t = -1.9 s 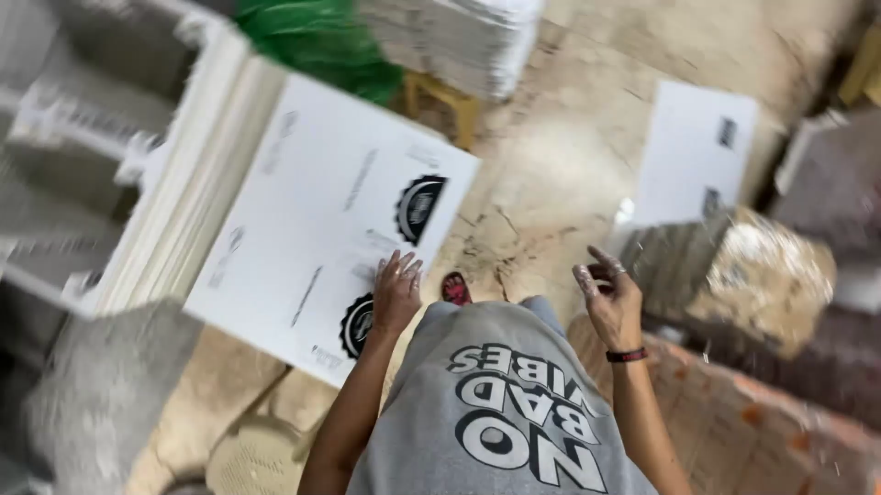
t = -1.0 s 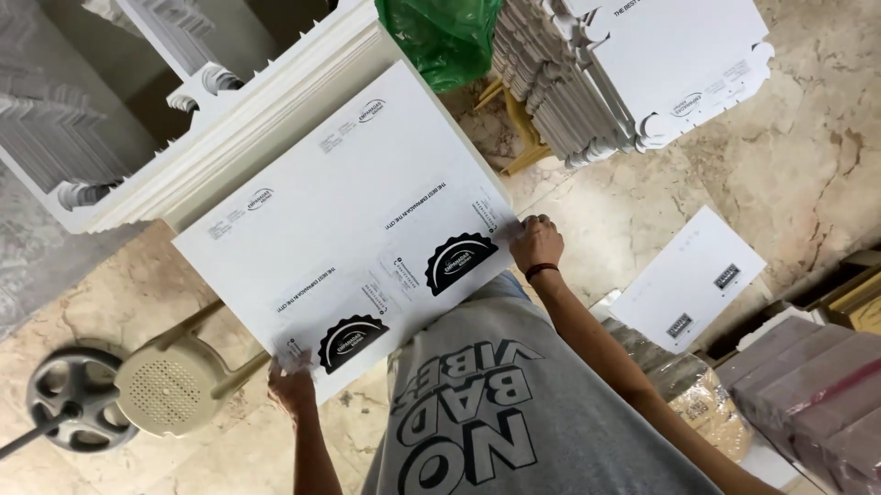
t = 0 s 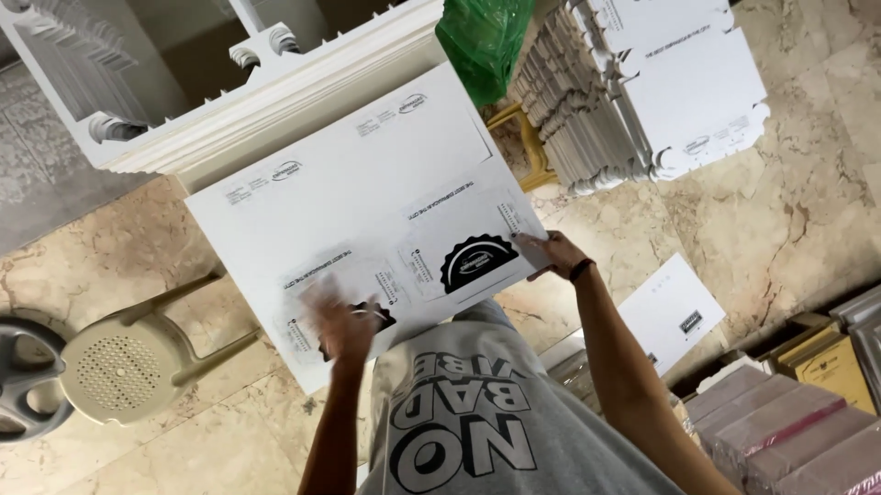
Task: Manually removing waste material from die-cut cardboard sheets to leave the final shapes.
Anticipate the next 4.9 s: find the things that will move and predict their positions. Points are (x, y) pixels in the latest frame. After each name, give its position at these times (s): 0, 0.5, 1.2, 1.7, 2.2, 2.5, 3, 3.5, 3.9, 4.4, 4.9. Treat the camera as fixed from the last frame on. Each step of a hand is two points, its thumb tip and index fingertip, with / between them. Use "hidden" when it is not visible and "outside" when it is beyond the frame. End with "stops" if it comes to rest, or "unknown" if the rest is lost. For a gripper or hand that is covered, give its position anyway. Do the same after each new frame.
white printed die-cut cardboard sheet: (369, 224) (387, 210) (377, 198) (383, 188) (372, 216) (350, 240) (370, 247) (379, 232) (385, 243) (375, 239) (377, 251)
left hand: (378, 296)/(345, 296) (494, 244)/(481, 186) (485, 182)/(452, 132) (474, 184)/(451, 131) (462, 319)/(447, 272) (415, 334)/(409, 296) (403, 339)/(409, 302) (442, 279)/(438, 233) (445, 261)/(445, 206) (390, 344)/(382, 290) (393, 336)/(382, 285)
right hand: (526, 236)/(524, 239) (521, 240)/(530, 249) (499, 166)/(498, 195) (507, 148)/(500, 180) (523, 249)/(520, 248) (500, 229)/(510, 227) (517, 303)/(478, 315) (453, 307)/(446, 304) (452, 328)/(450, 299) (409, 345)/(426, 350) (423, 331)/(420, 338)

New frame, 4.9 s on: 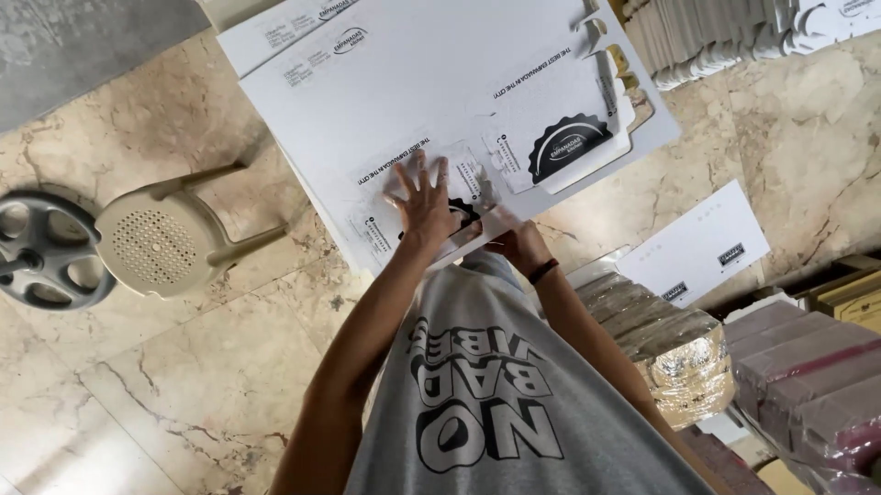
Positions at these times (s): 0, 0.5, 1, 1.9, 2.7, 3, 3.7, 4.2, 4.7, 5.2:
white printed die-cut cardboard sheet: (454, 99) (438, 73) (445, 97) (444, 106) (454, 92) (454, 97) (440, 100) (427, 100) (458, 91) (456, 83)
left hand: (451, 216)/(444, 156) (441, 174)/(443, 102) (422, 240)/(406, 179) (393, 219)/(385, 169) (373, 241)/(379, 248) (371, 221)/(386, 236) (320, 195)/(343, 210) (362, 229)/(375, 221) (375, 231)/(386, 216) (446, 121)/(393, 80)
right hand: (489, 208)/(483, 218) (471, 168)/(476, 162) (496, 192)/(486, 194) (417, 253)/(421, 254) (381, 231)/(409, 230) (391, 237)/(410, 237) (336, 193)/(373, 212) (348, 189)/(367, 196) (478, 153)/(496, 173) (458, 109)/(479, 137)

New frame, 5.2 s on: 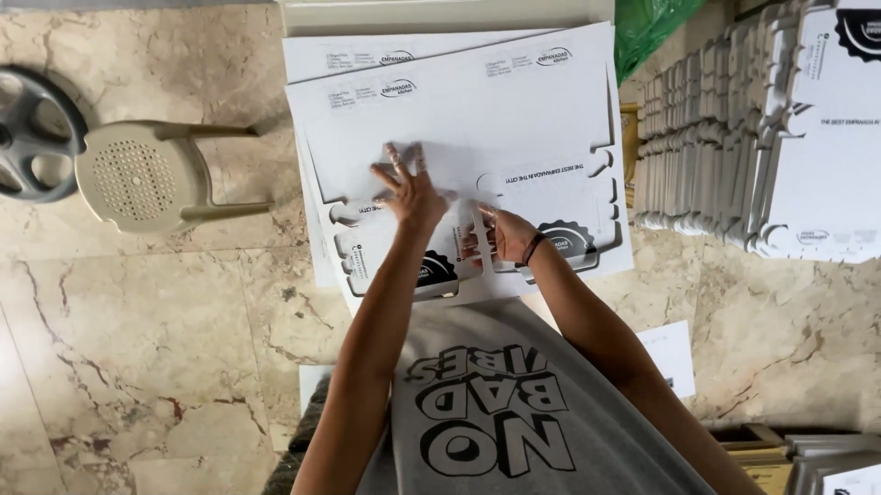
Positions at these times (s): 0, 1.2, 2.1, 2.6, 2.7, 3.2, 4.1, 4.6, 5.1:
white printed die-cut cardboard sheet: (465, 172) (468, 171) (472, 144) (470, 167) (470, 175) (479, 198) (651, 109) (446, 200) (447, 188)
left hand: (446, 195)/(414, 143) (481, 205)/(475, 222) (478, 145)/(504, 204) (469, 247)/(462, 258) (455, 148)/(444, 132) (483, 106)/(461, 80) (326, 239)/(346, 169) (434, 309)/(432, 292) (433, 296)/(446, 312)
right hand: (457, 198)/(466, 228) (503, 198)/(511, 220) (501, 192)/(498, 190) (534, 205)/(538, 240) (573, 252)/(566, 277) (514, 295)/(502, 288) (801, 412)/(765, 376) (464, 131)/(472, 63) (572, 289)/(571, 283)

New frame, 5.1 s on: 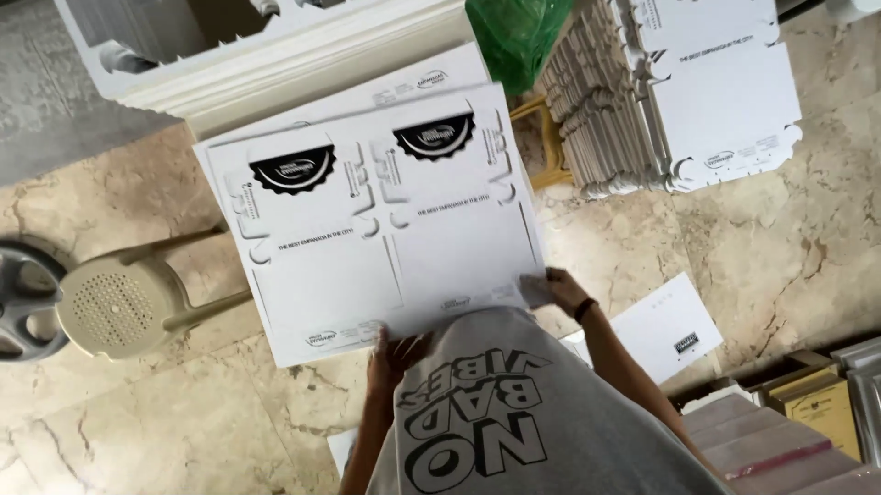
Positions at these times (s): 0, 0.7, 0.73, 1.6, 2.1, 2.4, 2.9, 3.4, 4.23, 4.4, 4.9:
white printed die-cut cardboard sheet: (379, 227) (373, 198) (373, 198) (375, 192) (379, 194) (380, 194) (387, 197) (377, 203) (382, 208) (379, 205) (372, 199)
left hand: (392, 328)/(414, 338) (527, 227)/(490, 180) (525, 226)/(490, 180) (519, 246)/(501, 188) (509, 240)/(502, 188) (511, 241)/(504, 193) (502, 242)/(497, 205) (438, 259)/(462, 243) (436, 254)/(471, 240) (439, 261)/(469, 241) (451, 253)/(476, 238)
right hand: (526, 279)/(528, 274) (531, 250)/(533, 246) (531, 251)/(534, 250) (524, 251)/(533, 253) (533, 251)/(536, 255) (529, 239)/(536, 254) (536, 275)/(568, 286) (477, 287)/(466, 306) (426, 300)/(417, 300) (424, 298)/(425, 298) (407, 312)/(413, 296)

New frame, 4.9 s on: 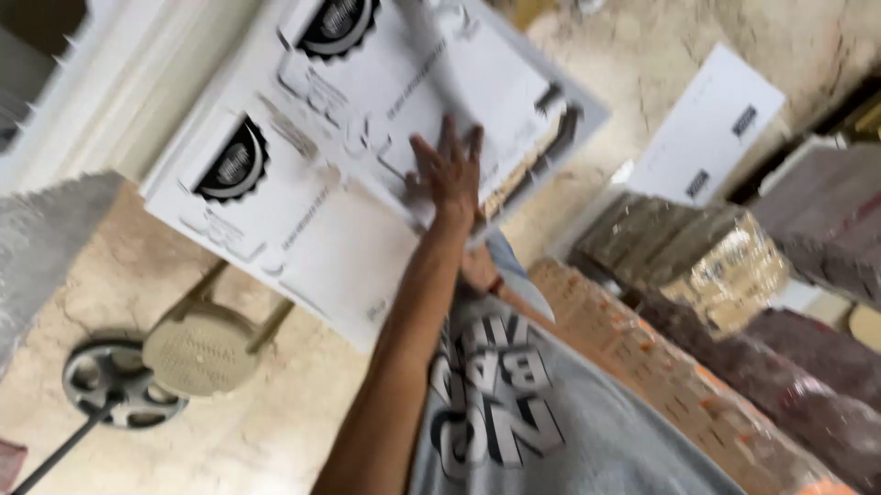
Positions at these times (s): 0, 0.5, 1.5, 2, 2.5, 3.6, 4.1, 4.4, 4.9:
white printed die-cut cardboard sheet: (361, 158) (371, 151) (379, 150) (374, 178) (361, 171) (354, 166) stops
white cardboard box blank with black logo: (427, 89) (433, 100) (458, 98) (491, 93) outside outside outside stops
left hand: (469, 173)/(488, 142) (471, 199)/(478, 158) (518, 218)/(514, 210) (501, 238)/(509, 226) (544, 190)/(535, 166) unknown
right hand: (454, 254)/(453, 234) (524, 183)/(524, 181) (550, 144)/(538, 153) (578, 107)/(593, 131) outside outside outside (650, 70)/(680, 55) (503, 212)/(496, 220)

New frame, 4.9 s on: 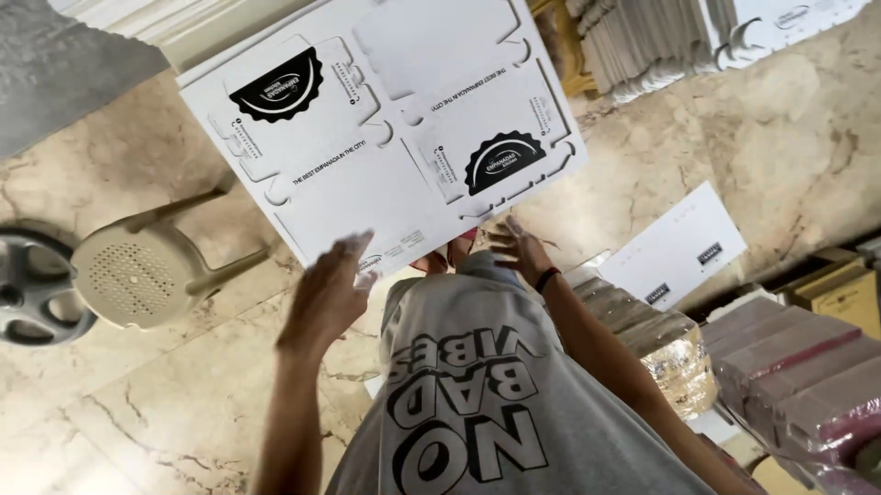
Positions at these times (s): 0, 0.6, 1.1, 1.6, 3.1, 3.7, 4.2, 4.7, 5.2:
white printed die-cut cardboard sheet: (390, 124) (398, 145) (399, 137) (402, 134) (410, 137) (404, 161) (405, 158) (395, 146) (398, 133)
left hand: (376, 276)/(380, 235) (330, 303)/(308, 299) (393, 243)/(341, 206) (429, 211)/(376, 165) (359, 283)/(370, 230) (359, 277)/(376, 224) (350, 274)/(377, 222) (273, 224)/(261, 194) (325, 262)/(309, 250)
right hand: (511, 215)/(499, 223) (450, 255)/(451, 259) (452, 241)/(455, 233) (457, 241)/(461, 229) (444, 240)/(436, 265) (367, 286)/(370, 312) (342, 303)/(341, 312) (337, 305)/(332, 315) (452, 317)/(457, 307)

